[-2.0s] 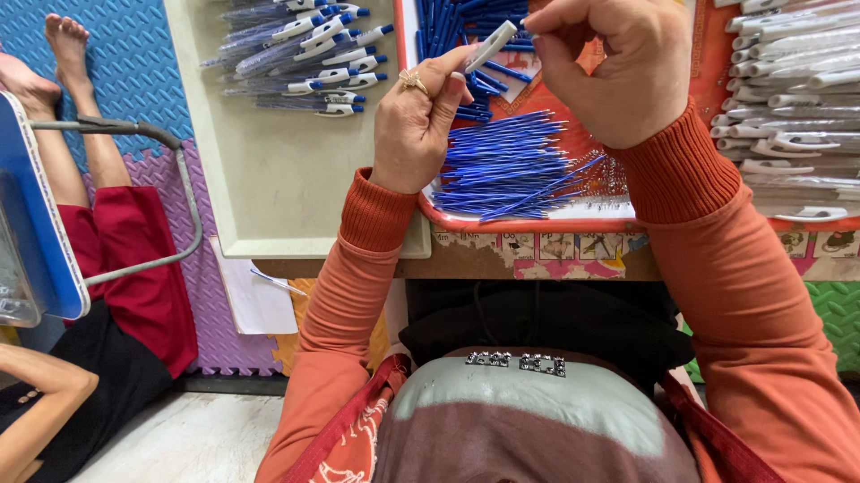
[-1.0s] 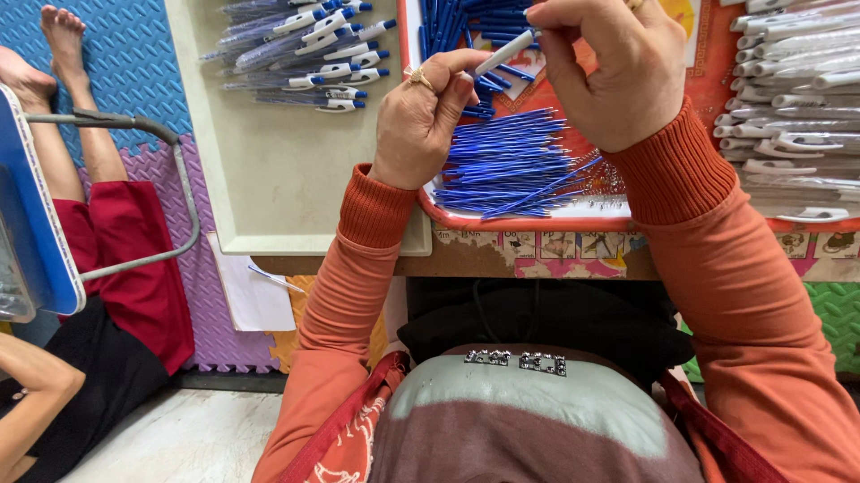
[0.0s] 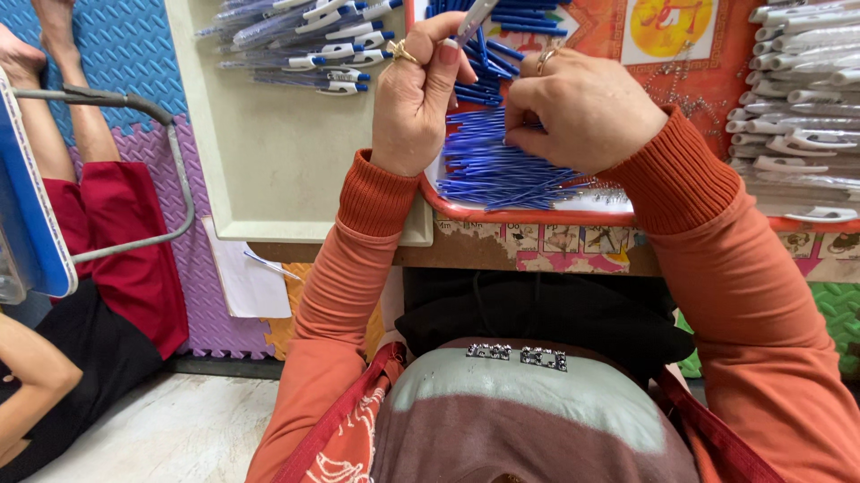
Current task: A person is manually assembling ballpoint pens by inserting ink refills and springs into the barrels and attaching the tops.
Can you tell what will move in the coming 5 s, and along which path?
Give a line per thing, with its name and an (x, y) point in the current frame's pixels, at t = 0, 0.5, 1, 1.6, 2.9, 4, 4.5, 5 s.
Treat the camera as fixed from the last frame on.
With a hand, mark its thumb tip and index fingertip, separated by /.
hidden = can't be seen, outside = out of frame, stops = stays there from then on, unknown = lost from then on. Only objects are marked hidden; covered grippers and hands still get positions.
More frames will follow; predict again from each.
clear pen barrel with white clip: (466, 30) (470, 27) (466, 25) (465, 26) (492, 56) (487, 46) (489, 42) (489, 39)
thin blue ink refill: hidden hidden hidden (499, 100) outside hidden hidden hidden
left hand: (450, 54)/(465, 22) (451, 53)/(466, 23) (450, 49)/(466, 20) (451, 51)/(465, 19) (472, 69)/(494, 46) (470, 65)/(490, 42) stops
right hand: (511, 133)/(522, 129) (520, 92)/(517, 95) (500, 131)/(508, 125) (519, 102)/(512, 95) outside (572, 13)/(587, 30) (535, 148)/(541, 130) outside

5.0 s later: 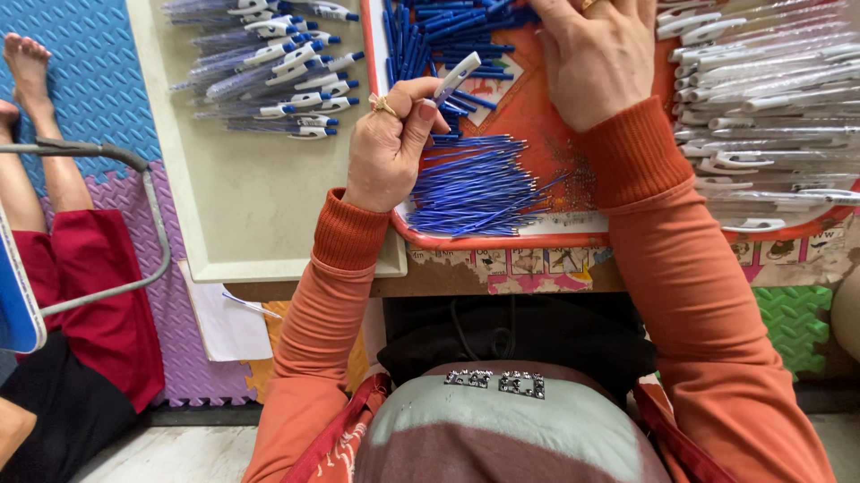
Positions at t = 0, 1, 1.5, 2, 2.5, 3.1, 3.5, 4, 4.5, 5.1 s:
blue pen plunger: hidden (531, 37) (524, 45) (515, 51) (500, 68) (503, 68) hidden hidden hidden hidden
left hand: (429, 109)/(443, 90) (437, 115)/(455, 93) (435, 110)/(451, 89) (437, 112)/(455, 90) (438, 114)/(455, 91) (439, 115)/(453, 92) (276, 58)/(264, 37) (298, 82)/(265, 21) (294, 71)/(254, 12) (449, 83)/(463, 57)
right hand: (541, 12)/outside (532, 31)/(551, 0) (531, 42)/(542, 21) (530, 41)/(543, 30) (496, 63)/(500, 58) (497, 63)/(501, 57) (544, 20)/(550, 23) outside (667, 27)/(675, 11) (660, 33)/(666, 16)

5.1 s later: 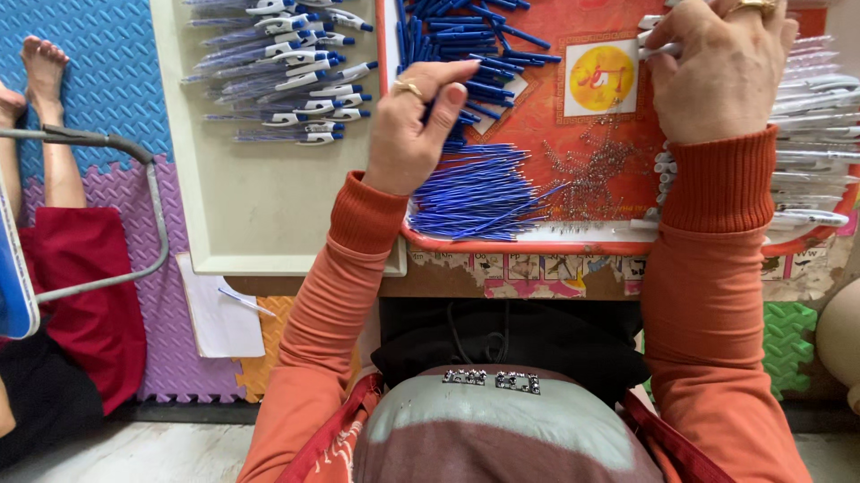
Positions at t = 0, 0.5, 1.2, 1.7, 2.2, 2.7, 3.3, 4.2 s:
clear pen barrel with white clip: (672, 50) (639, 23) (487, 106) (488, 110) (482, 104) (474, 99) (447, 74) (438, 82)
small metal spring: hidden hidden hidden (545, 71) (541, 89) hidden hidden hidden
left hand: (459, 90)/(473, 67) (472, 118)/(482, 82) (474, 123)/(487, 104) (477, 119)/(486, 99) (475, 117)/(481, 95) (471, 109)/(473, 90) (449, 93)/(441, 67) (449, 93)/(441, 68)
right hand: (657, 55)/(663, 39) (619, 33)/(621, 18) (591, 127)/(585, 119) (570, 69)/(561, 77) (561, 92)/(555, 95) (545, 70)/(545, 79) (502, 100)/(505, 73) (502, 165)/(509, 158)

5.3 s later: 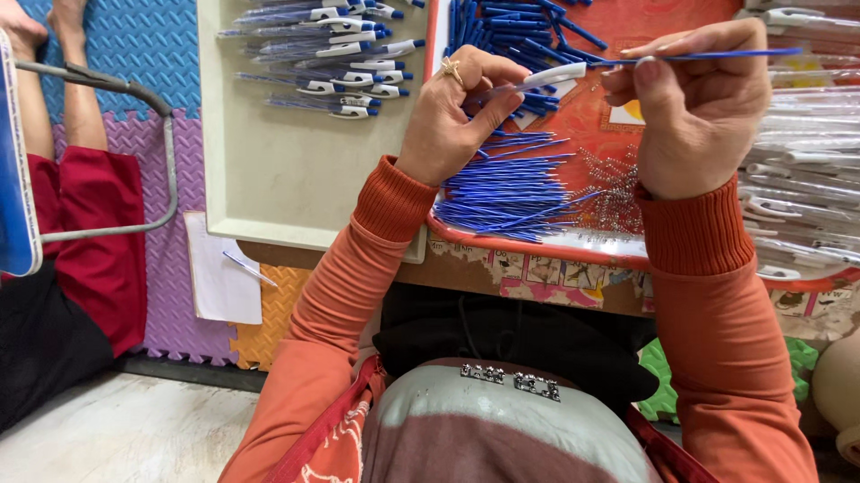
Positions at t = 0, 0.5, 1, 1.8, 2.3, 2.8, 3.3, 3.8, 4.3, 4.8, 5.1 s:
clear pen barrel with white clip: (517, 87) (519, 89) (524, 88) (508, 70) (507, 62) (520, 89) (510, 77) (509, 73) (508, 74) (517, 82) (519, 82)
thin blue ink refill: (696, 56) (624, 75) hidden hidden hidden hidden hidden hidden hidden hidden hidden
blue pen plunger: hidden hidden hidden hidden hidden hidden hidden hidden (619, 48) (609, 53) (603, 54)
left hand: (520, 96)/(524, 80) (521, 100)/(523, 80) (520, 98)/(525, 81) (505, 81)/(508, 65) (501, 77)/(503, 58) (519, 98)/(523, 80) (511, 90)/(511, 69) (507, 90)/(509, 65) (508, 86)/(510, 65) (516, 93)/(516, 74) (517, 93)/(517, 74)
right hand: (648, 51)/(676, 55) (591, 78)/(615, 72) (612, 71)/(596, 30) (550, 95)/(552, 84) (576, 86)/(580, 78) (620, 64)/(632, 61) (677, 39)/(659, 54) (630, 27)/(638, 46) (634, 53)/(633, 49) (634, 38)/(654, 45) (628, 36)/(623, 48)

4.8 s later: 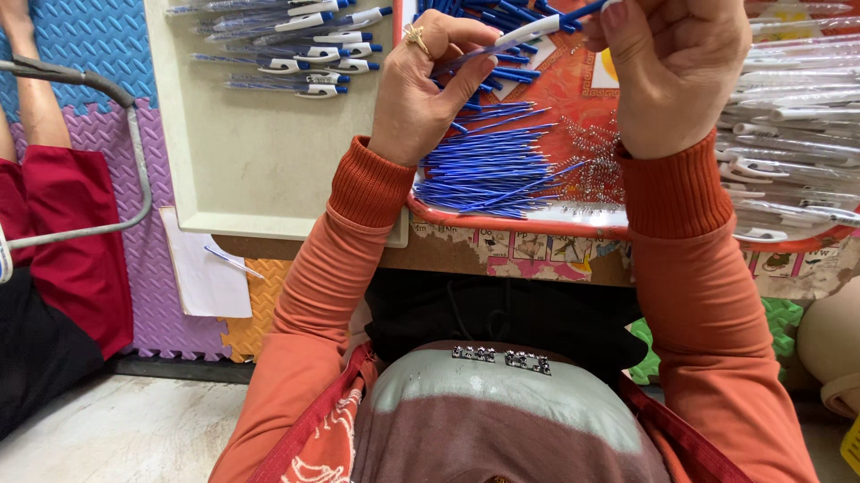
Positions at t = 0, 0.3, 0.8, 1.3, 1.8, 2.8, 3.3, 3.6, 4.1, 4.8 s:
clear pen barrel with white clip: (492, 48) (494, 48) (508, 48) (504, 51) (502, 56) outside hidden hidden hidden hidden
clear pen barrel with white clip: hidden hidden hidden hidden hidden hidden hidden hidden (726, 11) (535, 25)
left hand: (492, 61)/(491, 39) (493, 61)/(492, 40) (497, 64)/(500, 46) (494, 71)/(497, 47) (496, 71)/(497, 49) outside (270, 2)/outside outside (486, 36)/outside (494, 57)/(516, 19)
right hand: outside outside/(604, 4) (572, 12)/(571, 17) (573, 13)/(568, 33) (562, 14)/(565, 34) outside (566, 24)/(560, 14) outside (707, 15)/outside outside

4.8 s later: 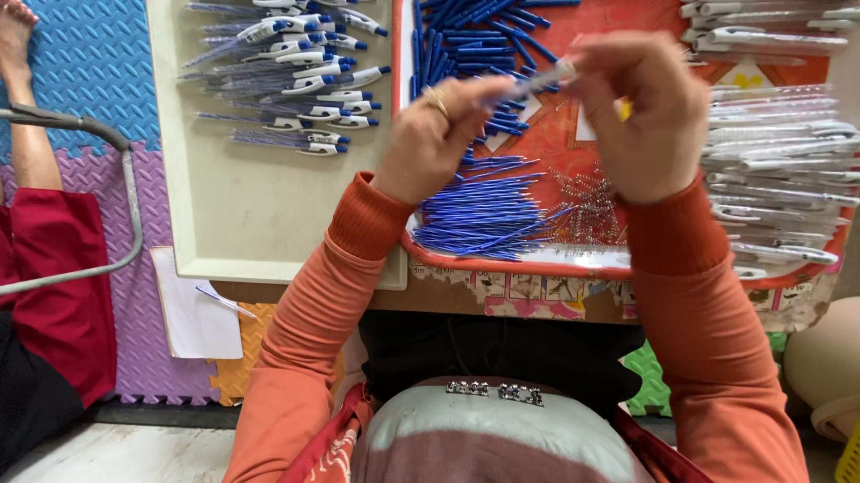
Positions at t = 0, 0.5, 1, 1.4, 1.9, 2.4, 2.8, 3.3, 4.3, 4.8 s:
clear pen barrel with white clip: (521, 89) (493, 82) (498, 92) (499, 95) (495, 96) (457, 74) (473, 78) (476, 71) (501, 105) (503, 103)
thin blue ink refill: hidden hidden hidden hidden hidden hidden (480, 172) (495, 127) (555, 90) hidden
left hand: (485, 115)/(504, 83) (475, 102)/(492, 76) (485, 106)/(498, 78) (485, 108)/(497, 81) (479, 101)/(493, 77) (451, 94)/(464, 64) (468, 98)/(475, 69) (467, 95)/(478, 71) (489, 119)/(505, 95) (492, 119)/(506, 94)
right hand: (575, 68)/(585, 55) (566, 102)/(574, 95) (578, 77)/(581, 70) (567, 78)/(570, 74) (575, 81)/(565, 50) (507, 142)/(507, 146) (503, 161)/(514, 164) (533, 144)/(502, 130) (602, 74)/(615, 30) (574, 167)/(582, 169)

